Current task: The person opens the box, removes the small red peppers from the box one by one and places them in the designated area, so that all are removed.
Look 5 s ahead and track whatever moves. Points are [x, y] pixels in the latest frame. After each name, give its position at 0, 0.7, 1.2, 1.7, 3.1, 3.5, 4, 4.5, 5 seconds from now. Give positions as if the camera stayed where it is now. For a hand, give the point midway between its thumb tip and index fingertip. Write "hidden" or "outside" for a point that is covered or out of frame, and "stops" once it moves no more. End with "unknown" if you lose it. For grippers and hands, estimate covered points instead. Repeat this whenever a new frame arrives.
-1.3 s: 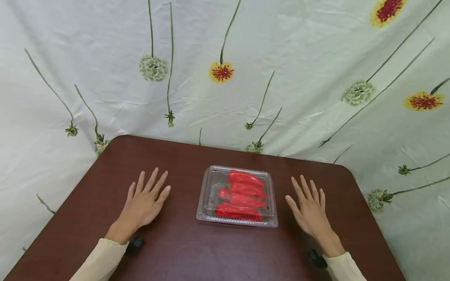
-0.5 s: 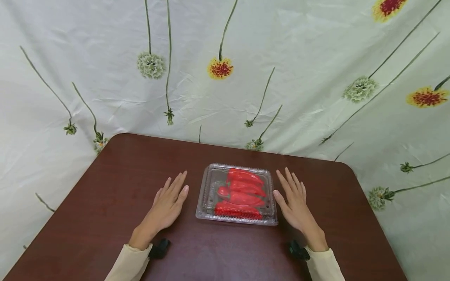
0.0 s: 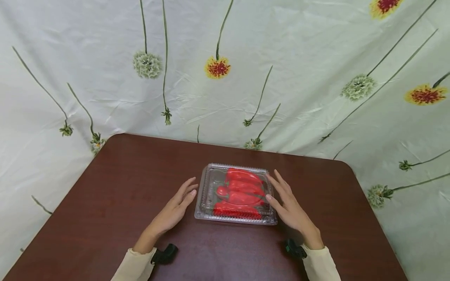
left hand: [188, 184] [195, 193] [198, 199] [198, 203] [197, 208] [197, 210] stops

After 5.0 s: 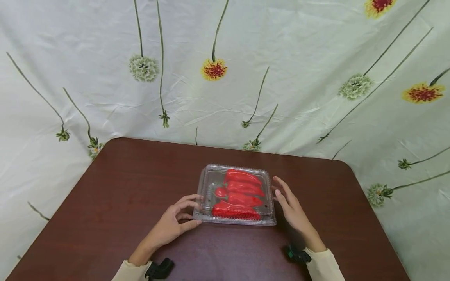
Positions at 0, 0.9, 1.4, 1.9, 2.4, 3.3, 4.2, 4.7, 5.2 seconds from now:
left hand: [193, 215] [197, 205] [199, 201] [200, 201] [201, 201] [202, 199] [202, 198] stops
right hand: [265, 184] [263, 197] [261, 198] [258, 204] [257, 205] [258, 214] [259, 215] [255, 207] [235, 202]

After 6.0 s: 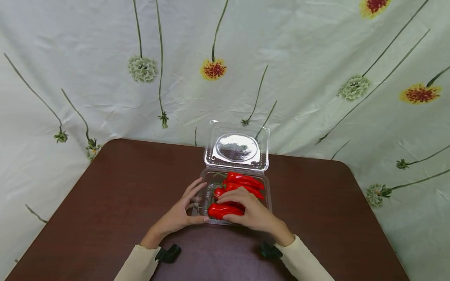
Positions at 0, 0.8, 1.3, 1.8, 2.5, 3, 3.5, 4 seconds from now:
small red pepper: [230, 212] [226, 211] [227, 210] [230, 207] [245, 193] [257, 194] [272, 188] [283, 187]
right hand: [211, 211] [207, 211] [207, 210] [211, 206] [227, 190] [240, 184] [259, 178] [271, 176]

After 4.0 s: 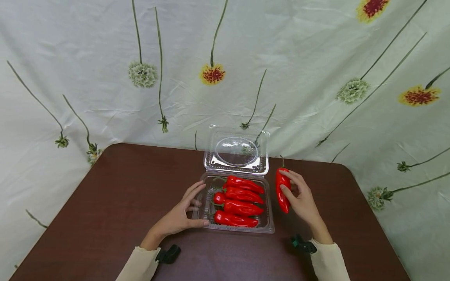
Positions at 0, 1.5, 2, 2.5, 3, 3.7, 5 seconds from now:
small red pepper: [283, 190] [286, 197] [285, 198] [285, 198] stops
right hand: [271, 179] [273, 188] [272, 188] [273, 188] [275, 188] [278, 187] [256, 188]

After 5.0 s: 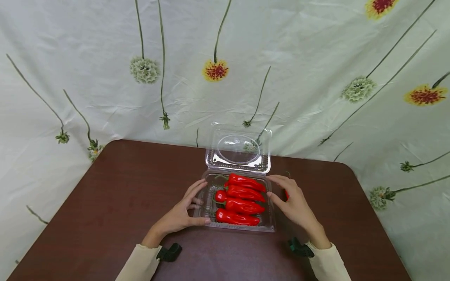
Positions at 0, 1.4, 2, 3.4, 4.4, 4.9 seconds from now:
small red pepper: [244, 206] [244, 206] [243, 206] [246, 201] [274, 190] [290, 190]
right hand: [258, 186] [230, 203] [226, 206] [231, 197] [262, 180] [277, 179]

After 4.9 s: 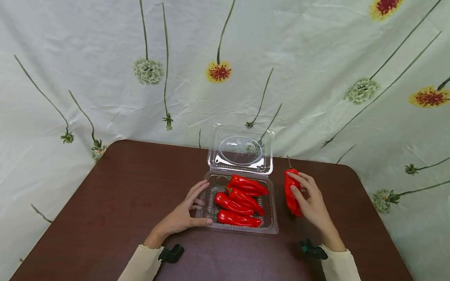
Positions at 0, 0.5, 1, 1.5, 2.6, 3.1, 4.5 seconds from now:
small red pepper: [292, 192] [303, 193] [307, 196] [306, 198] stops
right hand: [280, 180] [291, 182] [294, 184] [294, 187] [297, 188] [294, 184] [241, 195]

